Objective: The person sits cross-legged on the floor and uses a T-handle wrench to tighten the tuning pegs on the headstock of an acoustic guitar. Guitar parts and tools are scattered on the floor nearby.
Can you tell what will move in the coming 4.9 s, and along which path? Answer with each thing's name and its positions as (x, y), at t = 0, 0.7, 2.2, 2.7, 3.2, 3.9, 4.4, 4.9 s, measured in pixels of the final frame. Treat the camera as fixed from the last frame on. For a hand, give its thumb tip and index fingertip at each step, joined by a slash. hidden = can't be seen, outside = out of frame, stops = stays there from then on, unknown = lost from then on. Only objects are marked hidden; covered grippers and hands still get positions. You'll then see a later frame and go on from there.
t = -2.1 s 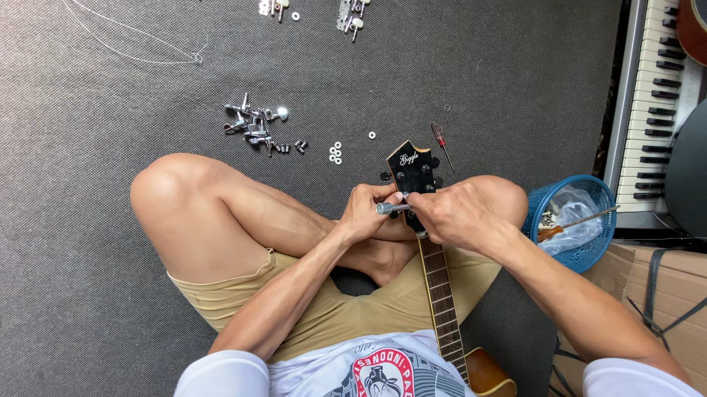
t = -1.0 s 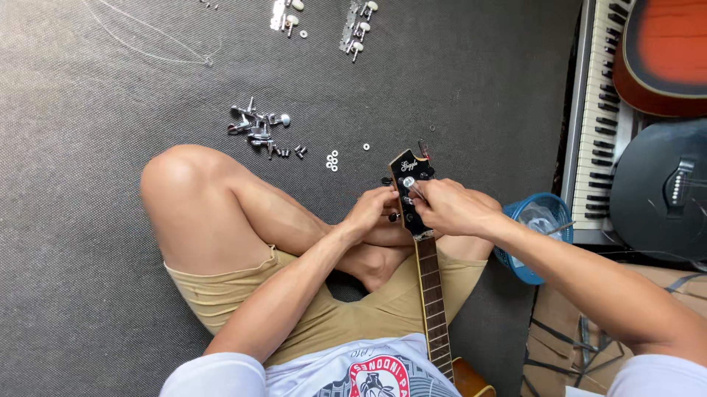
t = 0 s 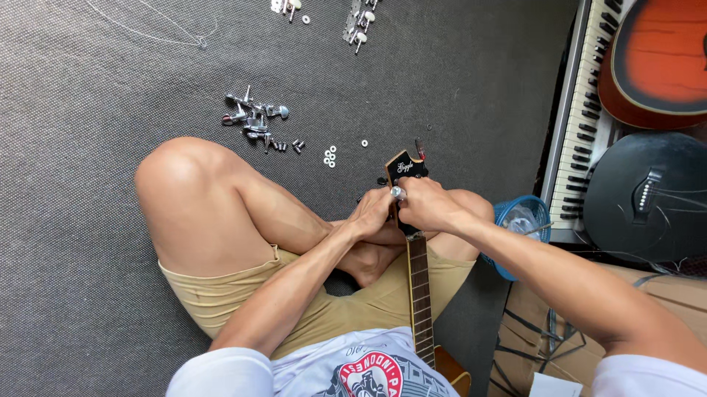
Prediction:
silver three-way socket wrench: (398, 194) (396, 194) (457, 206) (446, 202) (426, 202) (451, 213) (439, 206) (441, 203)
acoustic guitar with black headstock: (419, 281) (417, 284) (431, 285) (431, 283) (443, 290) (449, 292) (450, 291) (456, 294)
left hand: (396, 191)/(400, 206) (390, 194)/(394, 208) (405, 210)/(399, 201) (405, 204)/(404, 194) (407, 206)/(405, 196) (424, 208)/(427, 201) (423, 206)/(413, 202) (421, 208)/(423, 205)
right hand: (401, 205)/(401, 198) (401, 205)/(398, 201) (459, 216)/(458, 207) (450, 211)/(448, 206) (441, 207)/(436, 207) (466, 211)/(475, 193) (430, 205)/(438, 203) (441, 206)/(444, 205)

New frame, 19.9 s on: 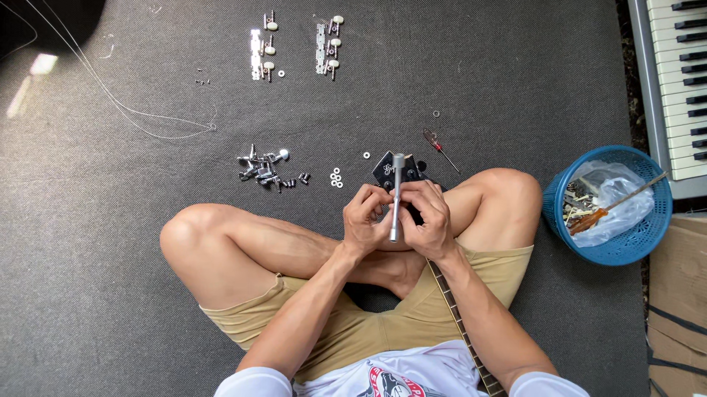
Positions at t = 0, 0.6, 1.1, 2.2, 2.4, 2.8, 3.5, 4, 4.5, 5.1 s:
silver three-way socket wrench: (397, 197) (395, 199) (398, 198) (395, 203) (397, 203) (389, 205) (417, 201) (437, 195) (448, 193) (462, 198)
acoustic guitar with black headstock: (444, 285) (441, 284) (443, 285) (442, 285) (441, 285) (440, 284) (440, 283) (439, 284) (446, 297) (450, 305)
left hand: (395, 203)/(391, 205) (398, 206)/(392, 200) (397, 208)/(392, 201) (392, 205)/(387, 206) (394, 208)/(394, 199) (396, 205)/(380, 211) (399, 205)/(396, 197) (399, 205)/(397, 197) (364, 184)/(361, 177) (387, 207)/(381, 200)
right hand: (390, 201)/(392, 198) (393, 199)/(391, 199) (391, 202)/(392, 196) (389, 201)/(390, 196) (389, 202)/(393, 200) (386, 201)/(388, 196) (408, 197)/(400, 196) (427, 191)/(423, 193) (438, 190)/(433, 193) (453, 196)/(446, 194)

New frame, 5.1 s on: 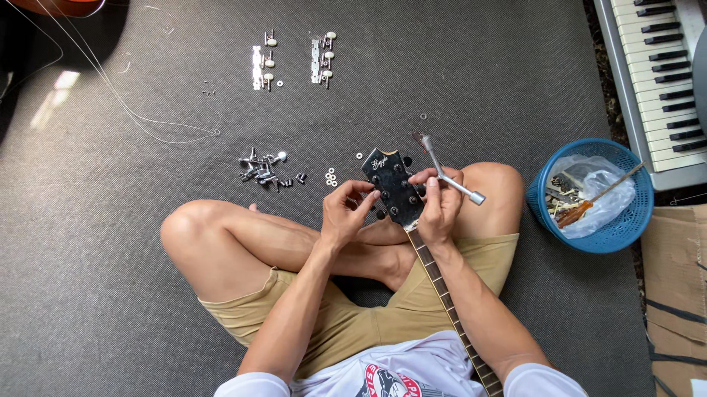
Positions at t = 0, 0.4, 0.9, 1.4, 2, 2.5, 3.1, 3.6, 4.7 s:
silver three-way socket wrench: (443, 178) (443, 179) (442, 179) (403, 204) (389, 199) (386, 195) (391, 193) (395, 188) (434, 178)
acoustic guitar with black headstock: (437, 281) (438, 280) (436, 268) (432, 264) stops
left hand: (376, 193)/(371, 187) (375, 198)/(374, 190) (362, 213)/(363, 206) (363, 204)/(363, 200) (351, 180)/(358, 187) (354, 182)/(366, 190) (364, 185)/(374, 193) (362, 181)/(374, 185) (354, 200)/(351, 210)
right hand: (435, 177)/(429, 175) (434, 178)/(432, 176) (431, 175)/(430, 171) (385, 191)/(384, 180) (381, 200)/(383, 187) (389, 201)/(394, 191) (386, 202)/(389, 188) (387, 199)/(387, 187) (408, 176)/(405, 167)

